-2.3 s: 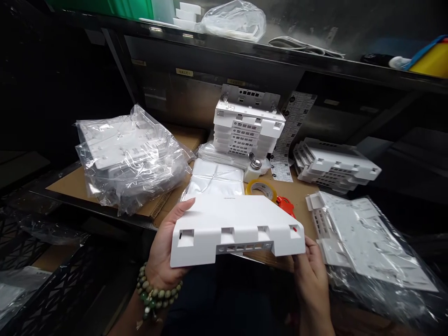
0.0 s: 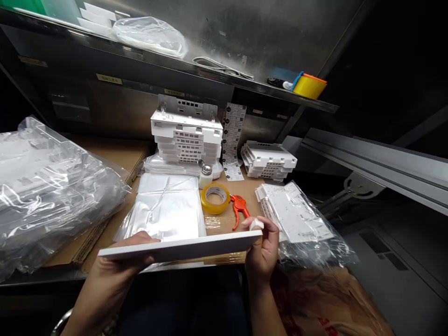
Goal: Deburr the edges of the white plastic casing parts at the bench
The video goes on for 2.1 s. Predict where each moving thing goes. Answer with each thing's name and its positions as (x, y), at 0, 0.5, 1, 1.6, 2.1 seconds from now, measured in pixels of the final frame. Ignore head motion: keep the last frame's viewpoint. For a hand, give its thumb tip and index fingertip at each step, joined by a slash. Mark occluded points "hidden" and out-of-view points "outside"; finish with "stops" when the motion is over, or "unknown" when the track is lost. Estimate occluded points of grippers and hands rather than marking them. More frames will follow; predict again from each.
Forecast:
white plastic casing panel: (182, 247) (186, 247) (167, 243) (163, 244) (165, 238)
small white wiping pad: (256, 225) (251, 222) (180, 246) (219, 207) (209, 216)
right hand: (256, 228)/(258, 221) (252, 222)/(254, 215) (194, 248)/(188, 240) (220, 212)/(214, 209) (213, 218)/(207, 215)

